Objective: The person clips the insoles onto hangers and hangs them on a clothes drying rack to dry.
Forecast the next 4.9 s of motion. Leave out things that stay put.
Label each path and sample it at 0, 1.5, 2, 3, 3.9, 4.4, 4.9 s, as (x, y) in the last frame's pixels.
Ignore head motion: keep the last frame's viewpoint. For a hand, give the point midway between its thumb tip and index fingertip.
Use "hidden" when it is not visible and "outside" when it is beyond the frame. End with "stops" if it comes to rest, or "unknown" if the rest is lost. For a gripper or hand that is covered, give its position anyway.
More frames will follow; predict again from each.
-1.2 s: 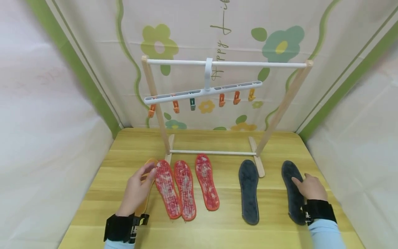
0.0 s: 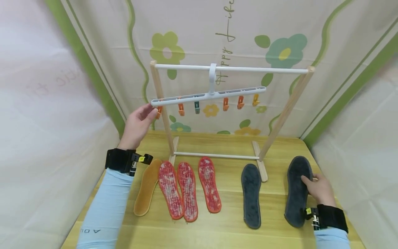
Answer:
dark gray insole: (298, 190) (229, 164) (214, 162) (185, 159) (177, 155) (176, 152) (176, 147)
left hand: (154, 107) (170, 120) (169, 119) stops
right hand: (310, 177) (235, 156) (217, 157) (189, 153) (182, 147) (181, 147) (180, 143)

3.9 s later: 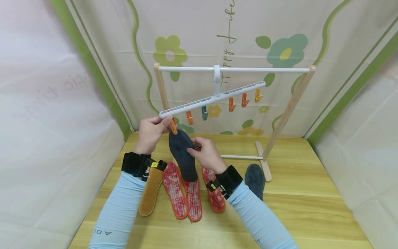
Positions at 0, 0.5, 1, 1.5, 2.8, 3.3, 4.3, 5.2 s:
dark gray insole: (183, 154) (181, 152) (182, 147) (181, 143) stops
left hand: (171, 116) (171, 117) (172, 118) (174, 120) (176, 123) (169, 127) (171, 164) (186, 186)
right hand: (187, 147) (186, 147) (185, 143) (189, 141) (224, 151) (242, 156) (260, 173) (261, 186)

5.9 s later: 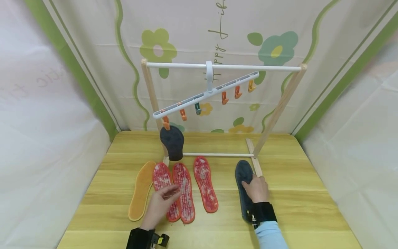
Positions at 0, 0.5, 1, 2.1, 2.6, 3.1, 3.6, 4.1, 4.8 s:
dark gray insole: (245, 191) (244, 190) (240, 190) (241, 178) (240, 177) (238, 178) (236, 178) (235, 176) (235, 173)
left hand: (179, 191) (178, 192) (178, 191) (178, 169) (180, 150) (183, 138) (185, 127) (181, 114) (183, 109)
right hand: (249, 181) (248, 181) (245, 179) (244, 170) (242, 171) (241, 171) (238, 172) (236, 171) (234, 168)

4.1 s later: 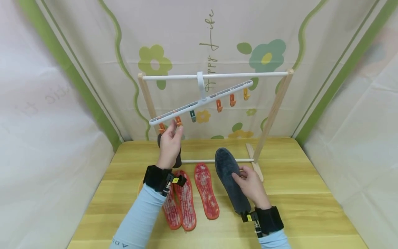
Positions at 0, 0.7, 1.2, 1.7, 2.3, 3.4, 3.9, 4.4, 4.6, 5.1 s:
dark gray insole: (231, 180) (230, 177) (220, 172) (210, 168) (203, 162) (194, 160) (192, 158) (193, 154) (193, 153) (195, 151)
white hanger with colored clips: (203, 102) (204, 103) (204, 105) (205, 105) (208, 107) (211, 107) (212, 107) (211, 106) stops
right hand: (234, 175) (232, 172) (222, 168) (213, 164) (205, 158) (197, 155) (195, 153) (196, 151) (196, 149) (197, 148)

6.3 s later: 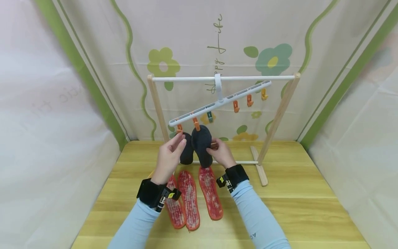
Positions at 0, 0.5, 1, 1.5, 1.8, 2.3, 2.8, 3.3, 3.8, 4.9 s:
yellow insole: hidden hidden (143, 183) (143, 183) (143, 183) (143, 183) (150, 188) (152, 187) (146, 179) (148, 153)
left hand: (183, 137) (168, 157) (158, 175) (156, 184) (149, 186) (140, 183) (147, 176) (146, 180) (134, 175) (152, 174)
right hand: (208, 146) (210, 148) (218, 156) (231, 180) (236, 192) (241, 197) (243, 198) (243, 197) (244, 194) (245, 152)

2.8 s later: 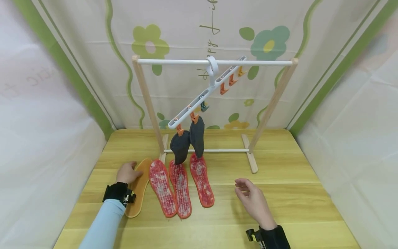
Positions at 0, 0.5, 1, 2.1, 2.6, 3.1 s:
yellow insole: (139, 187) (142, 186) (134, 180) hidden (166, 172) (178, 170)
left hand: (136, 168) (135, 171) (122, 167) (142, 167) (167, 169) (181, 166)
right hand: (236, 187) (236, 186) (237, 183) (239, 142) (226, 119) (207, 103)

